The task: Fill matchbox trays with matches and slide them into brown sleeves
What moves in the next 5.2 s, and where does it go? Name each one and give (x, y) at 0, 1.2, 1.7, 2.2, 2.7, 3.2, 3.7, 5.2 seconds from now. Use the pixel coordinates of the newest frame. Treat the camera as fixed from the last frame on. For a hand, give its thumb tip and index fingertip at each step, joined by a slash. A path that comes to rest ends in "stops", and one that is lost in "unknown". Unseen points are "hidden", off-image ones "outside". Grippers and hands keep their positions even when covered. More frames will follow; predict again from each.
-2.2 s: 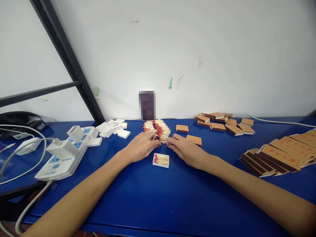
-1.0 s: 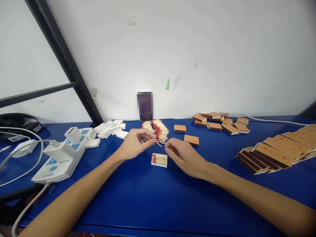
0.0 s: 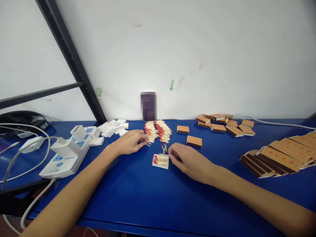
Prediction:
red-tipped match: (148, 144) (159, 151) (161, 160) hidden hidden hidden hidden hidden
red-tipped match: hidden hidden (169, 146) (167, 148) (163, 156) hidden hidden hidden
left hand: (146, 143)/(145, 145) (156, 147)/(155, 151) (159, 153)/(158, 156) (148, 142)/(147, 142) (148, 142)/(146, 143) (161, 156)/(160, 159) (147, 141)/(146, 143) (168, 155)/(164, 156)
right hand: (171, 154)/(173, 160) (169, 149)/(168, 153) (172, 145)/(172, 147) (173, 147)/(174, 150) (169, 152)/(169, 156) (173, 148)/(174, 151) (170, 151)/(169, 154) (167, 146)/(168, 148)

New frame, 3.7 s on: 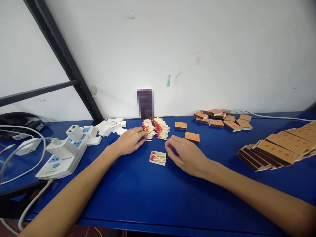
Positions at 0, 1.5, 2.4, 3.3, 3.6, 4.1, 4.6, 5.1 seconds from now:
left hand: (145, 139)/(144, 141) (165, 152)/(162, 153) (149, 141)/(147, 144) (147, 139)/(144, 140) (145, 138)/(144, 139) (148, 139)/(145, 141) (157, 152)/(156, 154) (147, 140)/(145, 142)
right hand: (168, 148)/(167, 151) (165, 143)/(166, 145) (169, 150)/(170, 153) (166, 149)/(167, 153) (169, 143)/(169, 146) (165, 140)/(167, 141) (166, 141)/(165, 142) (166, 147)/(167, 151)

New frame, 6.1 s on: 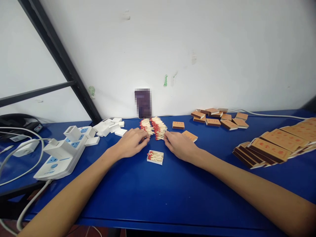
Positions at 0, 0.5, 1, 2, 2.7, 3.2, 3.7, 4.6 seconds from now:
white matchbox tray: (156, 157) (156, 157) (157, 157) (158, 155) (158, 156) (159, 156) (160, 156) (161, 154)
left hand: (148, 140)/(147, 143) (155, 164)/(154, 152) (155, 165)/(152, 153) (155, 156)/(145, 153) (154, 153)/(154, 150) (156, 154)/(155, 155) (157, 156)/(153, 155) (158, 160)/(160, 154)
right hand: (165, 139)/(166, 141) (167, 142)/(168, 144) (164, 156)/(160, 153) (165, 160)/(161, 155) (162, 156)/(161, 158) (162, 157)/(161, 157) (162, 155)/(161, 154) (163, 151)/(161, 155)

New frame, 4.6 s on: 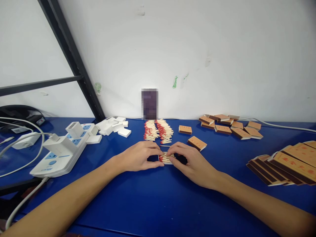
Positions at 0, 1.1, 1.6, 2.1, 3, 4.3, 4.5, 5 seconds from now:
left hand: (164, 166)/(165, 159) (165, 162)/(164, 161) (165, 156)/(163, 157) (164, 166)/(168, 158) (165, 168)/(165, 159) (154, 144)/(156, 143) (148, 140)/(148, 140) (148, 140)/(147, 143)
right hand: (170, 156)/(167, 161) (171, 163)/(169, 160) (174, 145)/(169, 142) (172, 146)/(168, 145) (178, 146)/(179, 150) (177, 156)/(178, 160) (178, 154)/(179, 159) (175, 154)/(177, 160)

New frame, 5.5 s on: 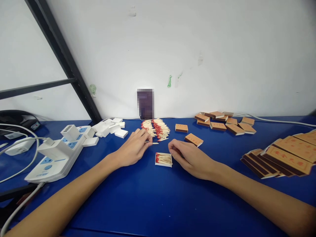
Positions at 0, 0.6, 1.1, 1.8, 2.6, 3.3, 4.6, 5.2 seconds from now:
brown matchbox sleeve: (194, 140) (194, 140) (194, 140) (194, 140) (194, 140) (194, 140) (185, 160) (183, 158)
left hand: (151, 142)/(151, 145) (146, 142)/(145, 143) (160, 151)/(159, 155) (159, 166)/(160, 158) (162, 166)/(160, 160) (162, 166)/(164, 156) (164, 164)/(170, 154) (163, 164)/(172, 157)
right hand: (171, 150)/(173, 156) (170, 154)/(171, 159) (169, 166)/(168, 153) (170, 161)/(168, 160) (169, 156)/(168, 161) (170, 153)/(166, 156) (190, 168)/(182, 159) (189, 164)/(185, 158)

